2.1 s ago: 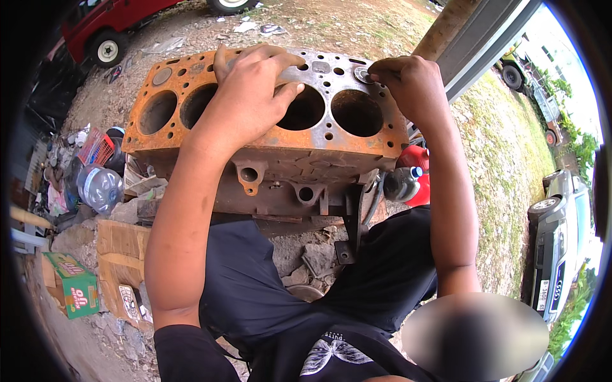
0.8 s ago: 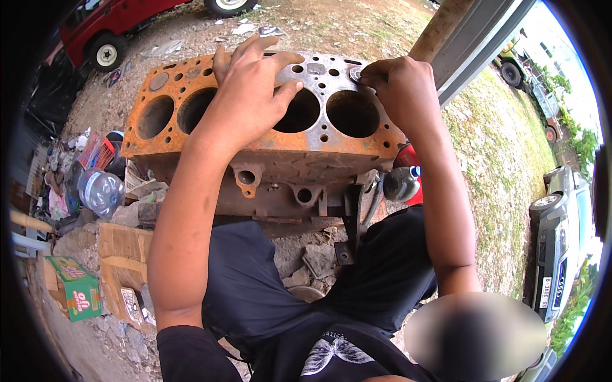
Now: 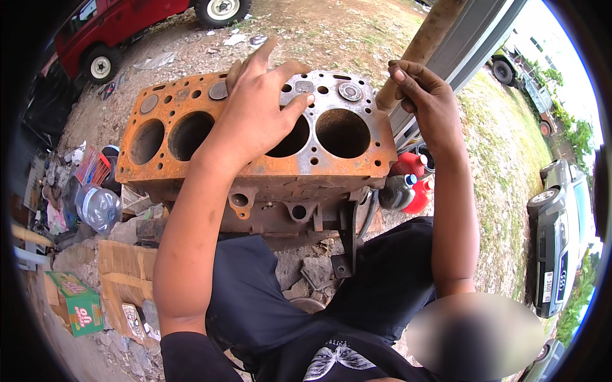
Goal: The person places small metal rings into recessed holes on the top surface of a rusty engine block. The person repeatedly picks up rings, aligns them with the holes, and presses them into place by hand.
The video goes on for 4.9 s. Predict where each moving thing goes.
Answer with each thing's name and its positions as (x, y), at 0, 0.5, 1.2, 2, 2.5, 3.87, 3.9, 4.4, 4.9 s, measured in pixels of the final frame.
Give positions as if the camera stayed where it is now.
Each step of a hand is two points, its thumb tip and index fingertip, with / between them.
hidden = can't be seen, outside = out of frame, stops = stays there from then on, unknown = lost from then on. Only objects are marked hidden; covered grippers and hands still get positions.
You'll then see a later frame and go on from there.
small folded piece of reddish-brown sandpaper: (393, 66) (377, 79) (372, 78) hidden hidden (376, 58) (376, 53) (388, 59) (363, 109)
left hand: (307, 98)/(305, 70) (342, 86)/(337, 67) (338, 71)/(335, 55) (284, 90)/(286, 71) (288, 88)/(291, 70) (281, 96)/(286, 75) (281, 96)/(286, 75) (282, 95)/(287, 73) (301, 109)/(305, 88)
right hand: (394, 71)/(389, 70) (375, 81)/(372, 80) (376, 83)/(375, 71) (364, 110)/(356, 101) (356, 98)/(343, 86) (384, 72)/(375, 52) (383, 68)/(375, 48) (397, 71)/(388, 51) (385, 124)/(361, 103)

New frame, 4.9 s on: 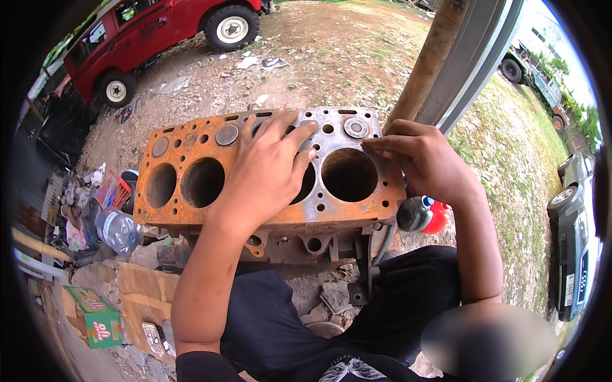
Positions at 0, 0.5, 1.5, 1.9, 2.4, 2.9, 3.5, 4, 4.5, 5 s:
small folded piece of reddish-brown sandpaper: (369, 144) hidden hidden (391, 110) (395, 116) (366, 118) hidden hidden hidden hidden
left hand: (307, 150)/(310, 127) (308, 148)/(311, 124) (307, 151)/(311, 127) (307, 152)/(314, 134) (342, 144)/(344, 127) (335, 161)/(337, 135) (335, 168)/(334, 137) (334, 160)/(327, 133) (325, 154)/(318, 129) (322, 153)/(316, 132)
right hand: (392, 157)/(367, 139) (377, 166)/(357, 144) (356, 151)/(340, 136) (405, 123)/(394, 104) (399, 125)/(392, 116) (371, 143)/(369, 120) (353, 158)/(374, 110) (345, 172)/(368, 117) (348, 125)/(369, 99) (345, 162)/(374, 112)

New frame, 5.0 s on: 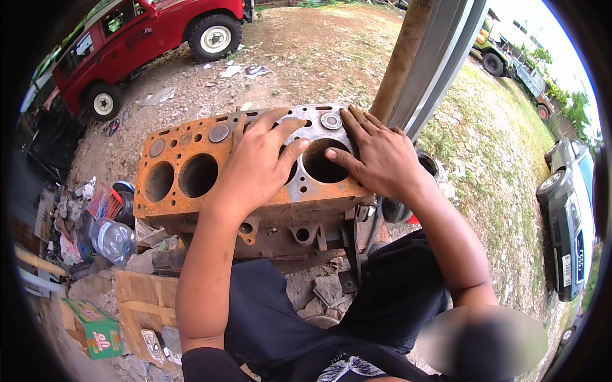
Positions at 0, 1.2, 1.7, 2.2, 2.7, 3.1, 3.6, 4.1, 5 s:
small folded piece of reddish-brown sandpaper: hidden hidden hidden hidden (361, 120) (330, 104) (314, 109) (318, 108) (311, 111)
left hand: (304, 141)/(298, 124) (303, 137)/(299, 124) (307, 137)/(306, 124) (300, 138)/(303, 125) (302, 130)/(306, 117) (296, 122)/(299, 111) (269, 119)/(280, 100) (249, 122)/(260, 107) (223, 127)/(233, 108)
right hand: (325, 149)/(350, 105) (320, 167)/(355, 110) (316, 137)/(351, 93) (344, 162)/(359, 123) (382, 130)/(363, 117) (329, 105)/(329, 93) (314, 112)/(318, 103) (316, 111)/(317, 107) (314, 114)/(314, 111)

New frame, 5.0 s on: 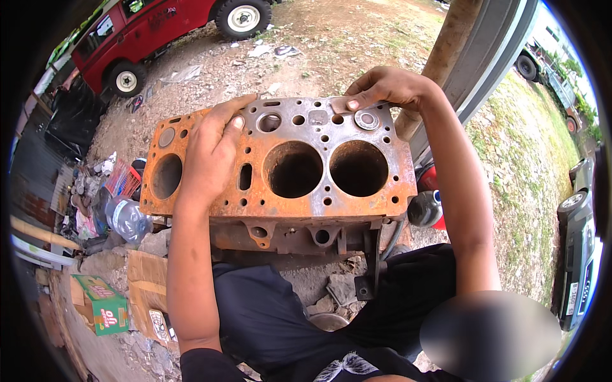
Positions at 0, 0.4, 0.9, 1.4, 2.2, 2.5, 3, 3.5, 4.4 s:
small folded piece of reddish-brown sandpaper: (341, 105) (330, 109) (320, 115) (338, 104) (339, 102) (316, 111) (343, 102) (340, 100) (329, 100)
left hand: (238, 120)/(251, 98) (240, 116)/(252, 97) (247, 117)/(256, 99) (249, 120)/(258, 104) (263, 118)/(261, 106) (262, 114)/(264, 108) (269, 119)/(264, 108) stops
right hand: (345, 110)/(345, 105) (339, 113)/(347, 101) (334, 116)/(341, 103) (347, 110)/(344, 100) (347, 109)/(347, 97) (331, 114)/(339, 98) (351, 106)/(348, 101) (346, 104)/(344, 98) (339, 106)/(340, 95)

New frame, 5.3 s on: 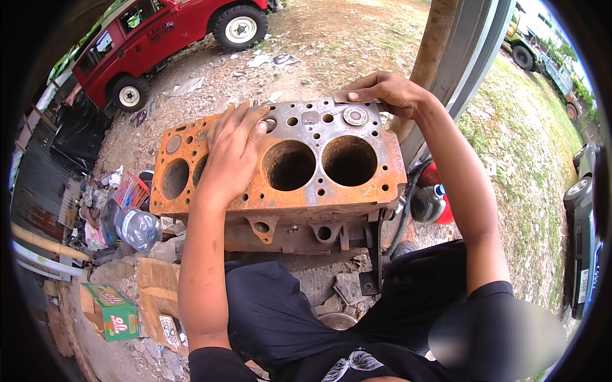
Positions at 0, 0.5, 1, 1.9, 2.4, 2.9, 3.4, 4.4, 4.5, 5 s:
small folded piece of reddish-brown sandpaper: (341, 96) (342, 97) (315, 101) (315, 98) (376, 61) (371, 50) (370, 65) (313, 103) (315, 107) (287, 98)
left hand: (262, 125)/(263, 110) (265, 123)/(262, 108) (269, 122)/(265, 108) (264, 122)/(260, 107) (265, 123)/(262, 109) (268, 125)/(263, 109) (269, 127)/(261, 109) (303, 116)/(302, 105) (299, 118)/(301, 106) (289, 113)/(277, 100)
right hand: (343, 99)/(342, 97) (345, 99)/(340, 95) (327, 103)/(343, 92) (322, 103)/(335, 93) (380, 61)/(380, 66) (378, 52)/(374, 53) (369, 66)/(368, 64) (313, 95)/(309, 87) (310, 98)/(305, 87) (291, 100)/(287, 86)

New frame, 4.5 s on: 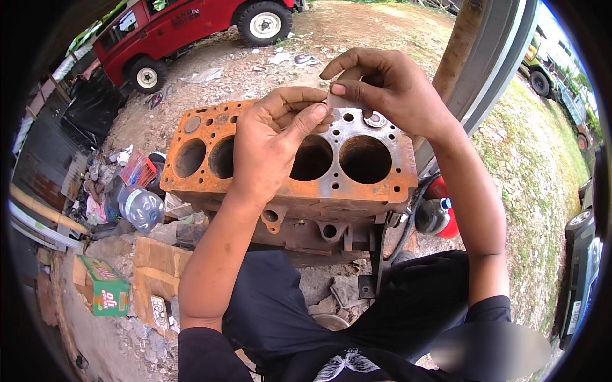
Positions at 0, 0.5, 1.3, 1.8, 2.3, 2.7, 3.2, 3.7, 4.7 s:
small folded piece of reddish-brown sandpaper: (337, 98) (311, 87) (317, 90) (398, 118) (400, 115) (399, 110) (398, 107) (398, 108) (373, 117)
left hand: (321, 106)/(323, 96) (311, 101)/(300, 87) (312, 102)/(306, 89) (334, 130)/(334, 119) (341, 128)/(341, 116) (344, 128)/(345, 119) (345, 132)/(346, 122) (345, 132)/(344, 122) (358, 130)/(354, 111)
right hand: (332, 89)/(328, 79) (315, 88)/(311, 76) (324, 97)/(320, 89) (405, 126)/(401, 118) (397, 119)/(394, 109) (395, 115)/(395, 105) (393, 112)/(395, 102) (396, 113)/(396, 103) (381, 111)/(366, 104)

